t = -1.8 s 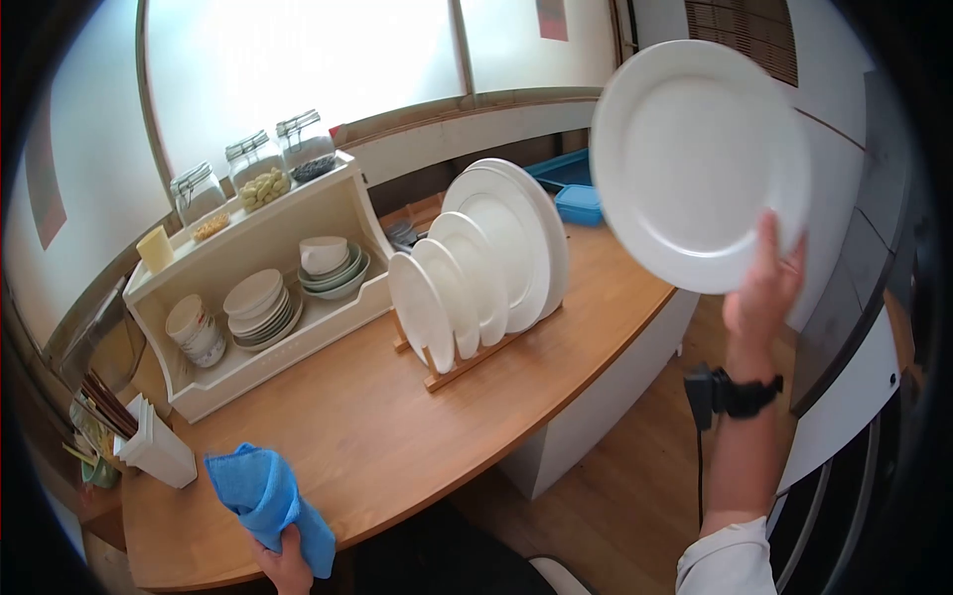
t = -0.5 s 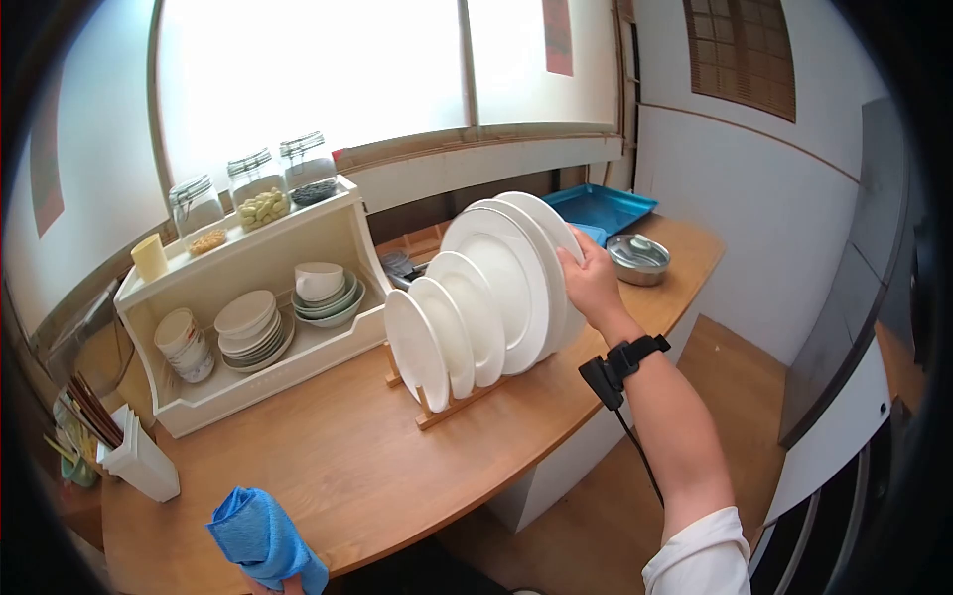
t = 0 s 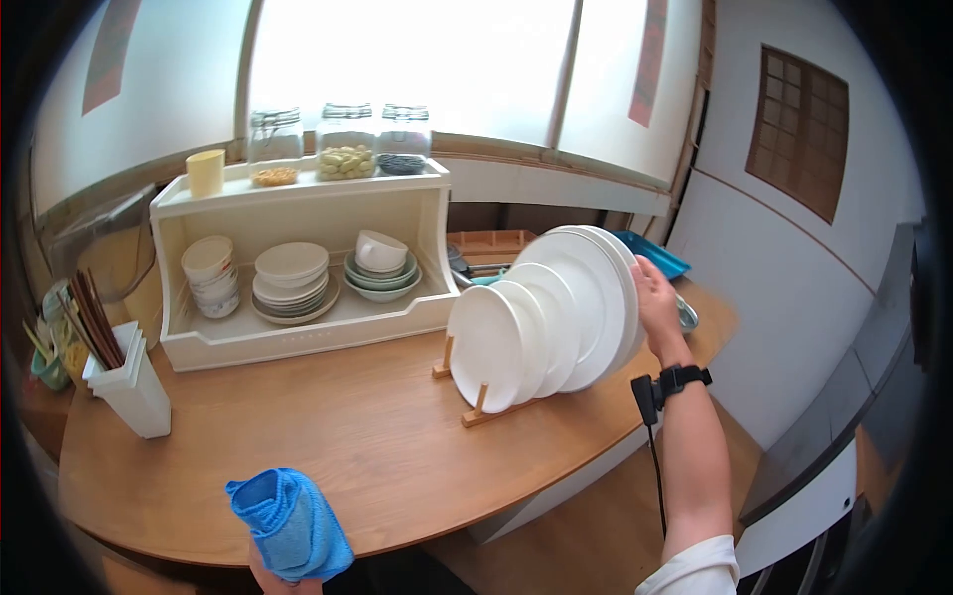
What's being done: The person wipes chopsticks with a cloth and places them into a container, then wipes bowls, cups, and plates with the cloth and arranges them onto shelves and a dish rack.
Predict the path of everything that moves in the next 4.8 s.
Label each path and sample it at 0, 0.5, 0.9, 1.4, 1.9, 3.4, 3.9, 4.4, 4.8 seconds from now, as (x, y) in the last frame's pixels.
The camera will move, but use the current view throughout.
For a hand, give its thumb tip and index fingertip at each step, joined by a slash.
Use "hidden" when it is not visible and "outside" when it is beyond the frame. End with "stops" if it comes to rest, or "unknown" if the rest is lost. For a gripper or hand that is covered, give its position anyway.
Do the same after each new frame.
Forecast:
blue cloth: (292, 524) (303, 533) (307, 532) (306, 532) (243, 513) (188, 520) (185, 478) (183, 471) (298, 558)
large white wide-rimmed plate: (615, 265) (507, 289) stops
large plain white plate: (610, 275) (610, 275) (597, 259) (652, 209) (379, 509) (314, 465) (340, 488) (364, 463) (362, 429)
left hand: (316, 573)/(278, 523) (315, 559)/(311, 540) (316, 562)/(293, 550) (312, 562)/(294, 542) (268, 551)/(264, 510) (243, 551)/(222, 520) (219, 519)/(141, 451) (199, 519)/(147, 456) outside/(311, 562)
right hand: (637, 267)/(634, 261) (618, 264)/(624, 270) (621, 269)/(623, 269) (712, 178)/(717, 192) (520, 478)/(512, 484) (502, 542)/(448, 486) (463, 576)/(441, 520) (441, 567)/(499, 523) (501, 536)/(503, 474)

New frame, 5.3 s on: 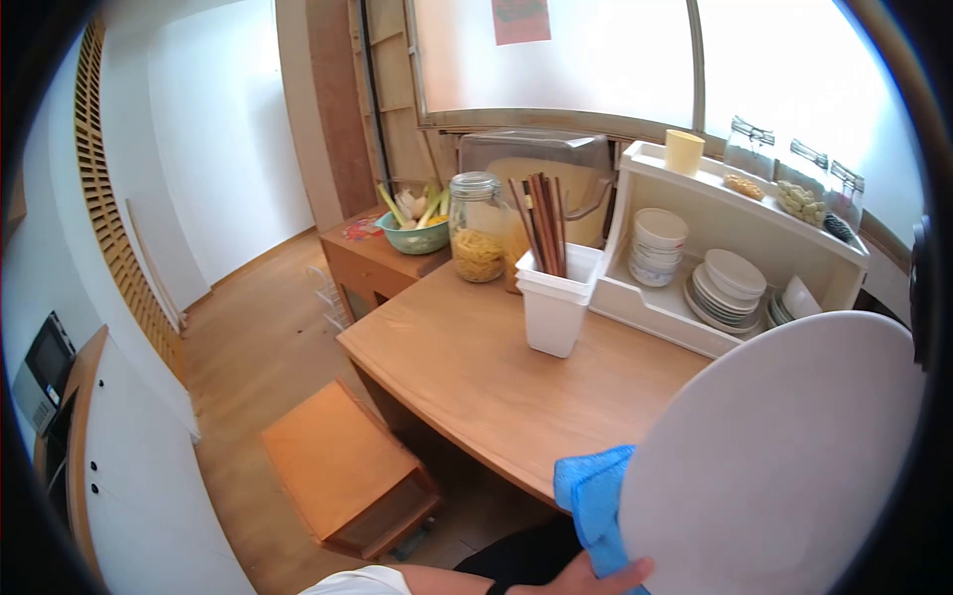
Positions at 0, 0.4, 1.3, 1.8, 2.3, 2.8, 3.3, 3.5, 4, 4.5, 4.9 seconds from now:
blue cloth: (596, 503) (617, 418) (666, 493) (622, 502) (633, 472) (613, 473) (714, 546) (716, 531) (709, 554) (602, 523) (589, 466)
large plain white plate: (771, 469) (753, 466) (769, 483) (787, 477) (738, 514) (753, 485) (746, 475) (743, 470) (785, 460) (771, 468) (735, 505)
left hand: (638, 564)/(653, 527) (643, 495)/(658, 430) (623, 538)/(677, 487) (621, 544)/(647, 521) (619, 501)/(617, 452) (620, 517)/(616, 469) outside/(722, 568) (671, 581)/(714, 533) outside/(700, 572) (639, 555)/(645, 523) (610, 514)/(611, 465)
right hand: outside/(784, 578) (806, 576)/(808, 539) (806, 567)/(811, 533) outside/(790, 571) (819, 554)/(812, 527) outside/(775, 580) unknown

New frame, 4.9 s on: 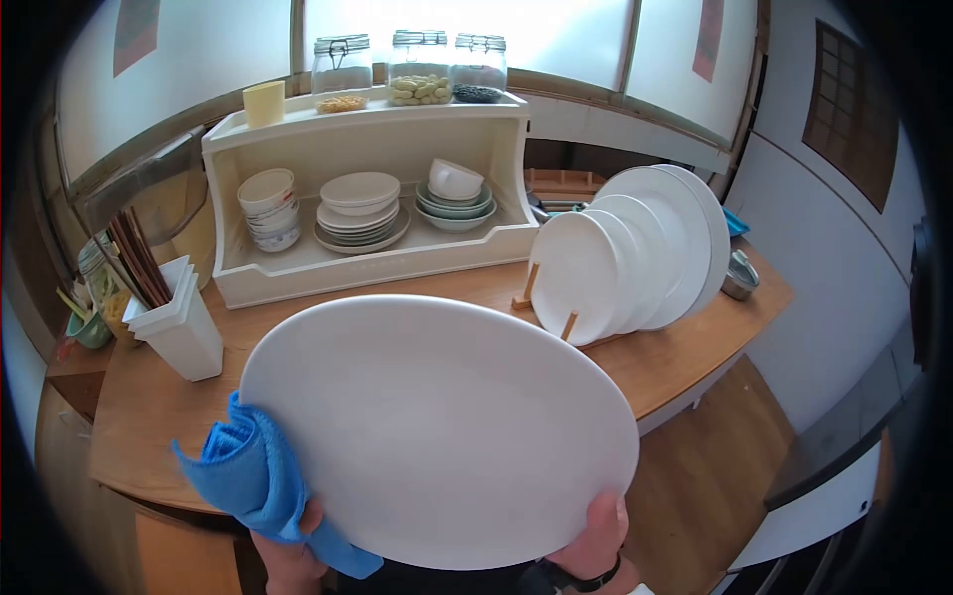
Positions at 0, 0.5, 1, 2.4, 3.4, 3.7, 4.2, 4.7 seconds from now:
blue cloth: (261, 479) (404, 525) (317, 434) (320, 464) (321, 468) (322, 469) (326, 470) (331, 470)
large plain white plate: (439, 431) (548, 324) (819, 193) (712, 214) (702, 218) (702, 211) (675, 233) (675, 233)
large white silver-rimmed plate: (670, 238) (670, 238) (670, 238) (670, 238) (670, 238) (670, 238) (670, 238) (653, 222)
left hand: (315, 511)/(287, 462) (449, 542)/(438, 516) (356, 473)/(327, 437) (375, 482)/(361, 457) (382, 478)/(368, 451) (381, 478)/(366, 451) (374, 489)/(358, 463) (362, 492)/(345, 465)
right hand: (581, 512)/(558, 447) (704, 457)/(653, 390) (897, 265)/(880, 247) (747, 227)/(737, 226) (714, 217)/(698, 219) (713, 216)/(705, 210) (692, 229)/(710, 226) (707, 201)/(719, 200)

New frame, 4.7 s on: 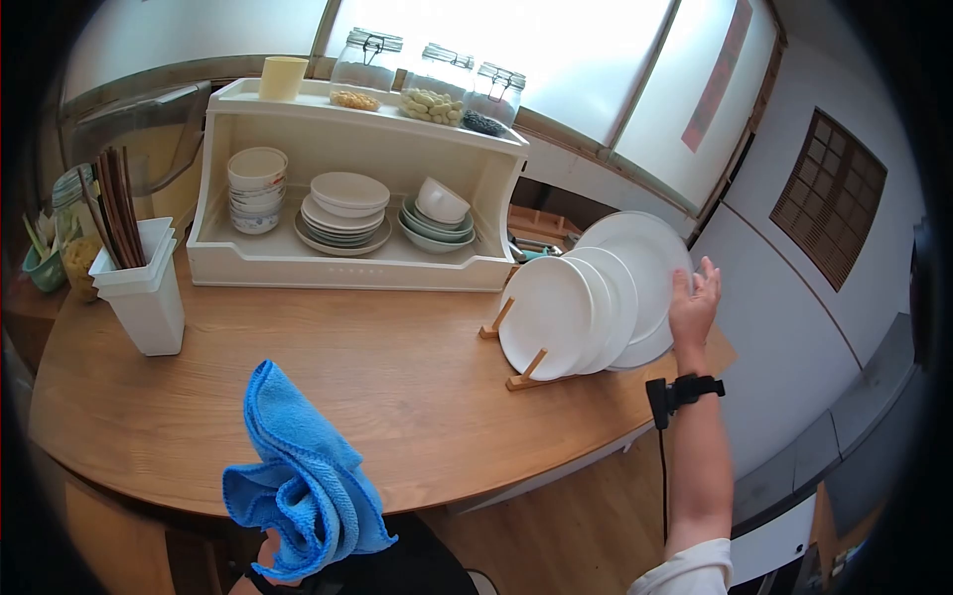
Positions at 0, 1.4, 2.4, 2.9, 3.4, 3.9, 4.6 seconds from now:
blue cloth: (302, 476) (311, 403) (184, 561) (132, 500) (322, 533) (307, 522) (158, 502)
large white silver-rimmed plate: (640, 283) (409, 412) (339, 420) (331, 412) (310, 391) (322, 424) (285, 446)
left hand: (332, 502)/(319, 473) (323, 455)/(288, 387) (257, 565)/(229, 491) (190, 521)/(166, 475) (357, 583)/(352, 535) (245, 482)/(211, 416) (181, 534)/(203, 507)
right hand: (680, 268)/(690, 268) (539, 481)/(511, 449) (519, 495)/(504, 447) (453, 482)/(452, 444) (447, 509)/(415, 482) (470, 532)/(431, 488) (421, 567)/(395, 498)

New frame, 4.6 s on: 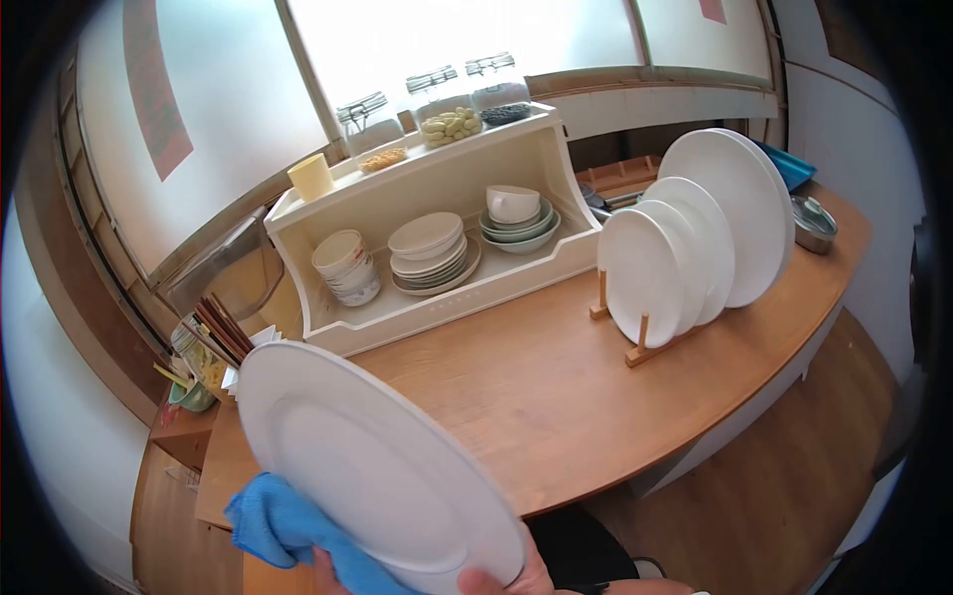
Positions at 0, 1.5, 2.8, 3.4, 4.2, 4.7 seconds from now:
blue cloth: (298, 533) (279, 545) (353, 504) (297, 467) (298, 480) (287, 476)
large white silver-rimmed plate: (380, 473) (376, 471) (513, 387) (431, 439) (435, 436) (427, 444)
left hand: (314, 553)/(341, 533) (313, 554)/(337, 519) (434, 554)/(384, 527) (364, 525)/(359, 467) (356, 520)/(360, 484) (339, 520)/(335, 475)
right hand: (477, 569)/(474, 506) (484, 543)/(474, 494) (656, 459)/(612, 403) (573, 476)/(589, 411) (584, 436)/(556, 413) (616, 452)/(573, 422)

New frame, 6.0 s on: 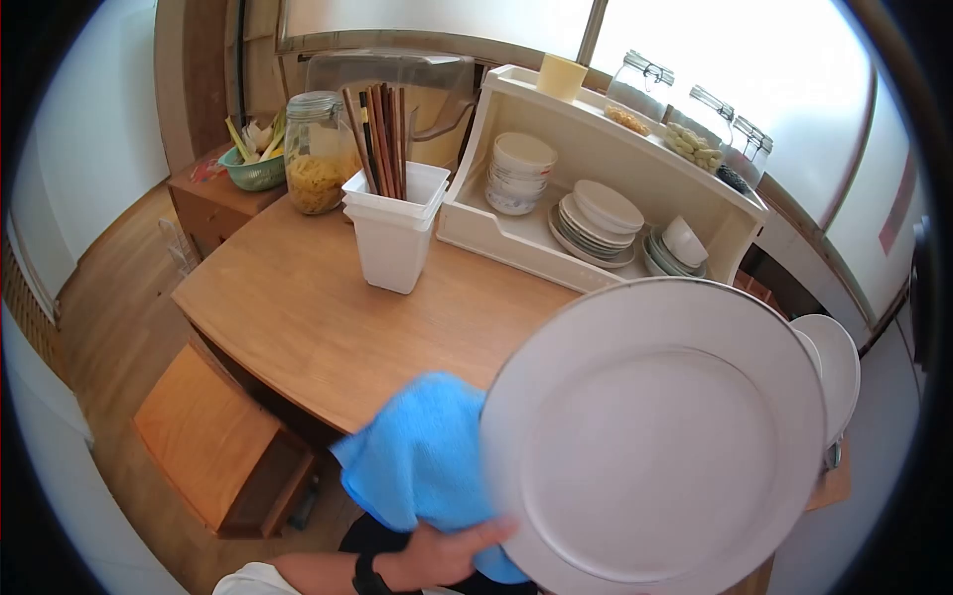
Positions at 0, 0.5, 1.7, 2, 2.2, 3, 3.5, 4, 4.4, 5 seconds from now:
blue cloth: (424, 461) (385, 420) (484, 404) (472, 406) (464, 405) (464, 415) (476, 428) (481, 432) (484, 428) (495, 429)
large white silver-rimmed plate: (652, 446) (636, 410) hidden (892, 395) (879, 397) (843, 381) (839, 363) (839, 363) (839, 363) hidden
medium white plate: (806, 388) (806, 388) (806, 388) (806, 388) (806, 388) (806, 388) (806, 388) (806, 388) (803, 385) (801, 429)
left hand: (499, 524)/(499, 483) (483, 486)/(474, 439) (514, 453)/(504, 414) (499, 449)/(486, 413) (492, 452)/(480, 411) (493, 457)/(468, 421) (509, 469)/(487, 426) (508, 470)/(484, 428) (507, 471)/(485, 423) (516, 493)/(518, 440)
right hand: (699, 571)/(667, 499) (711, 507)/(691, 469) unknown

